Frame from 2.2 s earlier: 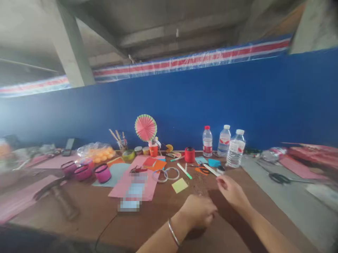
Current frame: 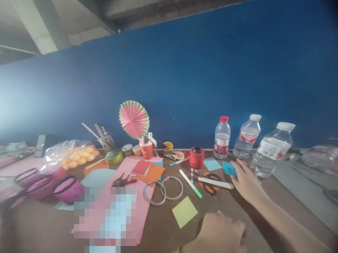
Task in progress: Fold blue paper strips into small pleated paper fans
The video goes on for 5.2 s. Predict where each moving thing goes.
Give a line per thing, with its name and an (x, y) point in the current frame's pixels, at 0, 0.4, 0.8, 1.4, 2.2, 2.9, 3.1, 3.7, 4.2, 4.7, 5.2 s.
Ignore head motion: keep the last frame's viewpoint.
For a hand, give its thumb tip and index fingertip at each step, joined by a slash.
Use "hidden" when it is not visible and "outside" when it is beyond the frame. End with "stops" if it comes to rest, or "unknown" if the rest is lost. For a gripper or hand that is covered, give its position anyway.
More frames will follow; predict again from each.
bright blue paper square: (230, 169) (231, 174) (217, 181) (206, 178) (207, 182) (211, 179) (210, 179) (207, 181) stops
left hand: (245, 245)/(243, 238) (246, 241)/(250, 241) (195, 174)/(204, 174) (205, 179)/(200, 170) (203, 179)/(202, 176) (214, 191)/(208, 177) (210, 184)/(206, 178) (204, 181)/(205, 178) (207, 181)/(206, 177) (205, 181)/(205, 178) (204, 181)/(205, 178)
right hand: (235, 173)/(231, 163) (233, 174)/(231, 170) (215, 185)/(218, 175) (215, 188)/(212, 173) (210, 191)/(209, 173) (210, 184)/(211, 183) (212, 181)/(212, 180) (213, 178)/(213, 183) (214, 177)/(213, 181) stops

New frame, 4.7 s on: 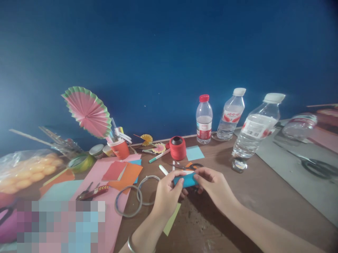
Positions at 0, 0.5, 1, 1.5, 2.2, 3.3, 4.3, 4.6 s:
bright blue paper square: (185, 180) (186, 180) (186, 179) (188, 174) stops
left hand: (184, 179)/(185, 175) (183, 179)/(185, 175) (182, 179)/(184, 175) (177, 175)/(174, 171) stops
right hand: (194, 174)/(193, 176) (194, 174)/(193, 176) (195, 174)/(194, 176) (198, 169)/(198, 172) stops

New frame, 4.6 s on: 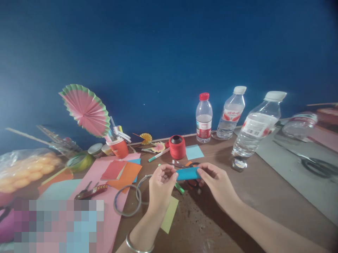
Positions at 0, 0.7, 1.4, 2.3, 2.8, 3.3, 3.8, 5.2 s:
bright blue paper square: (187, 174) (188, 174) (189, 173) (202, 226) (204, 227) (205, 225) (205, 226) (201, 228)
left hand: (176, 174)/(172, 169) (176, 174)/(172, 169) (176, 174)/(172, 170) (187, 233)/(199, 238) (189, 233)/(206, 236) (189, 234)/(208, 233) (187, 239)/(208, 236) (179, 233)/(199, 231)
right hand: (197, 169)/(197, 171) (198, 169)/(197, 171) (201, 170)/(199, 170) (225, 228)/(213, 233) (223, 229)/(214, 234) (229, 228)/(216, 235) (226, 227)/(214, 235) (225, 230)/(212, 233)

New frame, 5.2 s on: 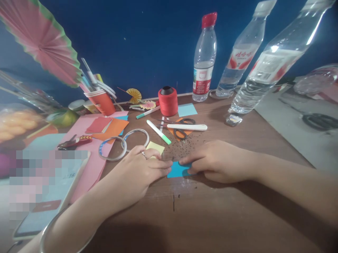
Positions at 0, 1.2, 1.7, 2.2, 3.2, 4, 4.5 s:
bright blue paper square: (179, 169) (179, 169) (182, 169) (184, 168) (181, 168) (184, 173) (184, 174)
left hand: (156, 173)/(176, 171) (151, 178)/(171, 173) (158, 183)/(169, 177) (170, 172)/(173, 170) (169, 171)/(175, 164) (170, 171)/(173, 173) (170, 175)/(175, 174)
right hand: (202, 170)/(189, 174) (203, 169)/(189, 175) (204, 164)/(196, 168) (192, 166)/(188, 165) (193, 166)/(190, 164) (198, 172)/(190, 174) (199, 174)/(186, 178)

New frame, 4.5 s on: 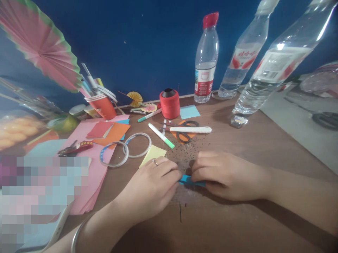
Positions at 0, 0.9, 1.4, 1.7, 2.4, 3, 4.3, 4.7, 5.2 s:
left hand: (175, 182)/(180, 180) (178, 188)/(183, 188) (175, 185)/(183, 187) (179, 186)/(184, 187) (180, 182)/(183, 183) (185, 180)/(183, 181) stops
right hand: (206, 180)/(193, 185) (205, 192)/(194, 190) (201, 177)/(197, 180) (202, 177)/(198, 179) (200, 178)/(201, 184) (194, 185)/(195, 189) (194, 186)/(194, 192) stops

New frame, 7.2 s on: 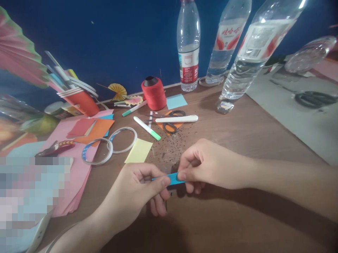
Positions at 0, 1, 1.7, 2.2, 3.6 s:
bright blue paper square: (174, 179) (183, 174) (172, 171) (170, 166) (165, 171)
left hand: (172, 179)/(167, 196) (177, 176)/(172, 191) (173, 173)/(172, 183) (155, 166)/(162, 175) (165, 165)/(163, 178)
right hand: (179, 183)/(185, 186) (180, 182)/(188, 189) (182, 171)/(188, 181) (180, 165)/(189, 175) (177, 163)/(181, 166)

